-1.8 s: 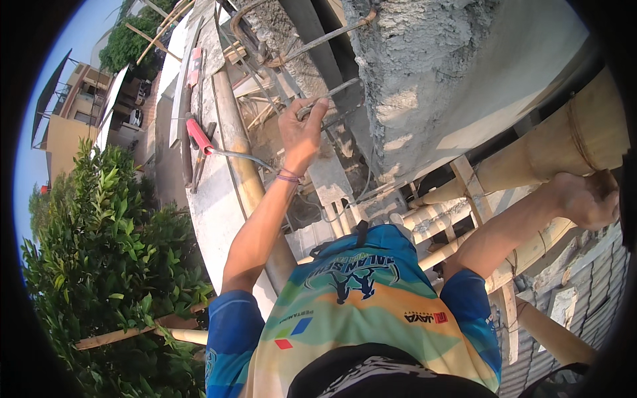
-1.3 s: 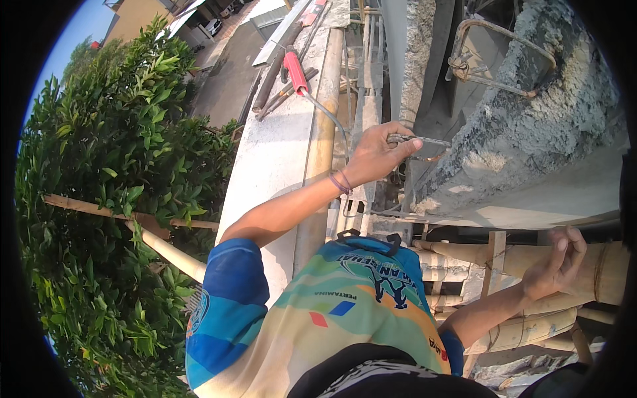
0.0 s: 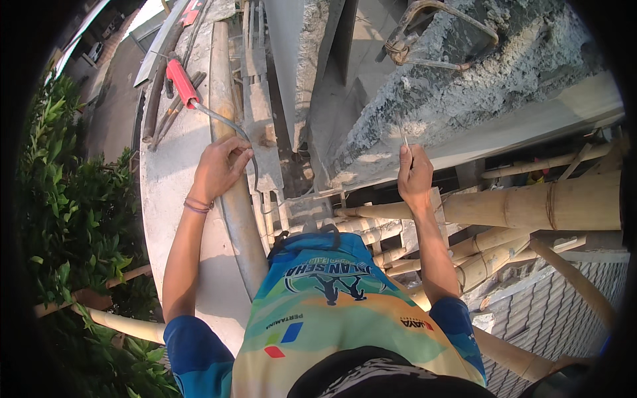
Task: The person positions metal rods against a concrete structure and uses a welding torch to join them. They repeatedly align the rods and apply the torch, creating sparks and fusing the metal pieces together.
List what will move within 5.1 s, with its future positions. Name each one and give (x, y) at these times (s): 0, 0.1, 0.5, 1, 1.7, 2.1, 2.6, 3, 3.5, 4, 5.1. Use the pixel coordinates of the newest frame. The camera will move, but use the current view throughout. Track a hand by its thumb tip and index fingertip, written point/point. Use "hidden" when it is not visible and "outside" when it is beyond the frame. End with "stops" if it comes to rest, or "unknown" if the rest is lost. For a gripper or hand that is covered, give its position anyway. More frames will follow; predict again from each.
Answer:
rectangular bent rebar stirrup: (404, 139) (410, 134) (412, 134) (429, 180) (399, 168) (348, 160) (341, 162) (334, 165) (321, 171) (323, 192) (379, 122)
left hand: (248, 149)/(244, 144) (247, 150)/(244, 146) (248, 151)/(244, 148) (248, 151)/(244, 149) (247, 154)/(243, 151) (250, 155)/(245, 146) (288, 144)/(290, 145) (277, 134)/(277, 117) (232, 132)/(226, 130) stops
right hand: (406, 146)/(408, 158) (416, 168)/(414, 175) (417, 162)/(408, 170) (402, 181)/(405, 180) (388, 181)/(390, 177) (344, 158)/(349, 167) (327, 153)/(316, 155) (304, 157)/(298, 159) (346, 208)/(359, 199) (349, 238)/(369, 221) (382, 134)/(387, 139)

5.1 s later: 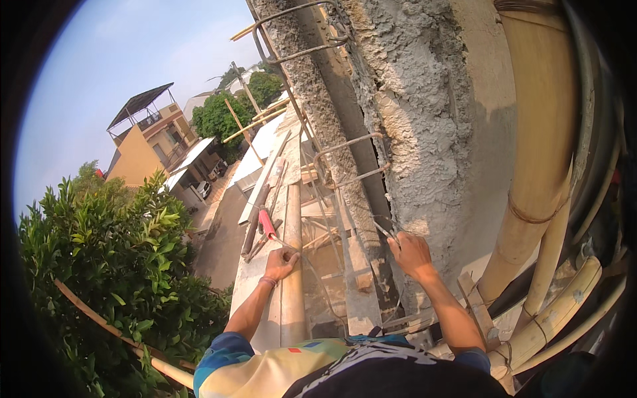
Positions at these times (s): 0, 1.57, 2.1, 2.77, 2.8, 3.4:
rectangular bent rebar stirrup: (387, 233) (353, 233) (348, 252) (367, 278) (368, 275) (386, 267)
left hand: (299, 255)/(294, 255) (298, 255)/(295, 254) (299, 258)/(295, 258) (283, 247)/(280, 248) (275, 241)/(272, 241) (149, 262)/(125, 236)
right hand: (390, 241)/(400, 244) (368, 252)/(378, 251) (358, 269)/(370, 268) (374, 285)/(385, 283) (378, 286)/(390, 285) (395, 278)/(407, 283)

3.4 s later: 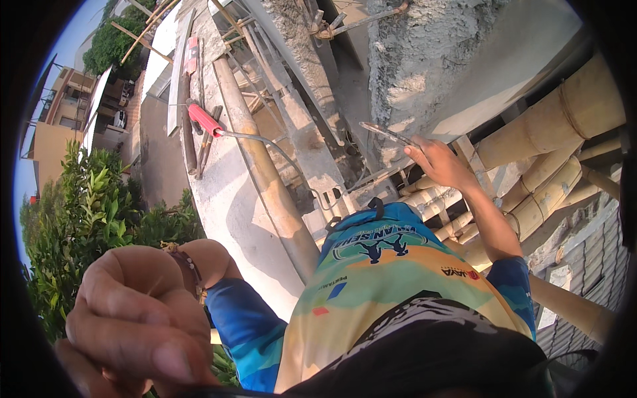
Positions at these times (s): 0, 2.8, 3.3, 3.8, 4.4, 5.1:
rectangular bent rebar stirrup: (389, 135) (416, 100) (413, 96) (409, 89) (351, 164) (371, 147)
right hand: (407, 150)/(416, 152) (427, 121)/(435, 121) (430, 121)/(437, 123) (407, 126)/(420, 127) (383, 172)/(397, 161) (391, 186)/(402, 174)

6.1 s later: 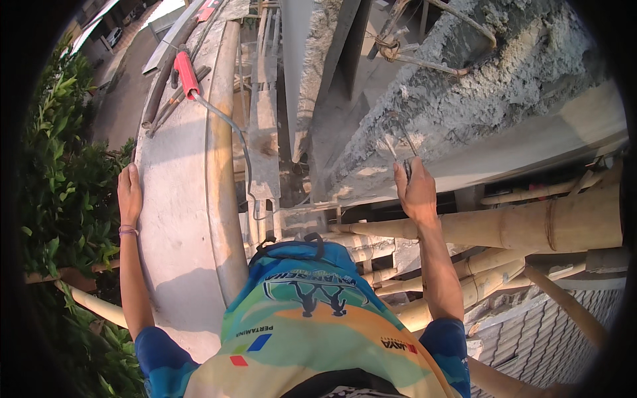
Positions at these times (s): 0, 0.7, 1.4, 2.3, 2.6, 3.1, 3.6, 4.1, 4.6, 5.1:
rectangular bent rebar stirrup: (400, 144) (398, 142) (387, 158) (375, 146) (392, 146) (373, 163) (400, 146) (390, 148) (380, 177) (405, 144)
right hand: (381, 174)/(394, 173) (367, 199)/(384, 193) (374, 191)/(385, 185) (366, 175)/(378, 182) (375, 168)/(387, 179) (372, 195)/(385, 195) (386, 177)/(393, 180) (380, 175)/(393, 178) (385, 189)/(389, 186) (396, 157)/(402, 170)

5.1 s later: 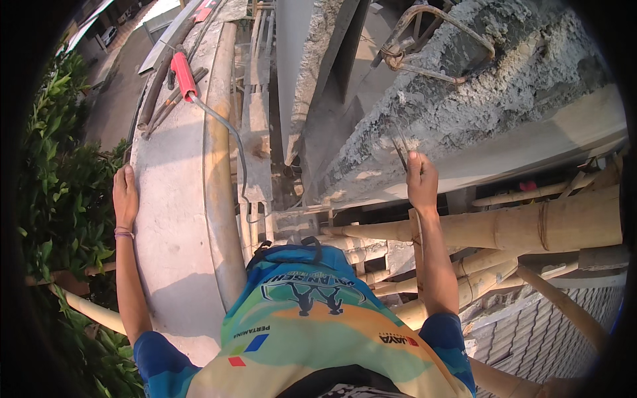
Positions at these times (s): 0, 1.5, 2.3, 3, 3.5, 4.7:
rectangular bent rebar stirrup: (402, 149) (401, 133) (373, 145) (394, 141) (341, 167) (373, 165)
right hand: (393, 161)/(399, 174) (399, 153)/(403, 164) (375, 173)/(387, 175) (389, 162)/(393, 172) (351, 196)/(364, 191) (370, 194)/(372, 195)

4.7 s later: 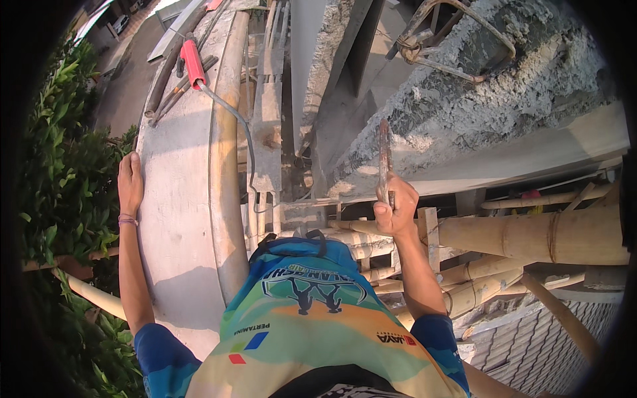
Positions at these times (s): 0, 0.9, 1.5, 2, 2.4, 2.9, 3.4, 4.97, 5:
rectangular bent rebar stirrup: (384, 162) (386, 145) (365, 151) (385, 156) (394, 149) (394, 145) (370, 144) (370, 131) (369, 130)
left hand: (135, 154)/(134, 154) (135, 154)/(134, 154) (135, 157)/(134, 157) (134, 155)/(134, 154) (135, 154)/(135, 154) (135, 155)/(135, 154) (131, 155)/(125, 151) (351, 131)/(345, 125) (351, 131)/(346, 124)
right hand: (379, 191)/(382, 192) (380, 160)/(380, 177) (364, 175)/(372, 182) (379, 168)/(386, 180) (381, 169)/(390, 179) (385, 168)/(391, 172) (370, 153)/(365, 167) (425, 240)/(422, 228) (424, 241)/(421, 228)

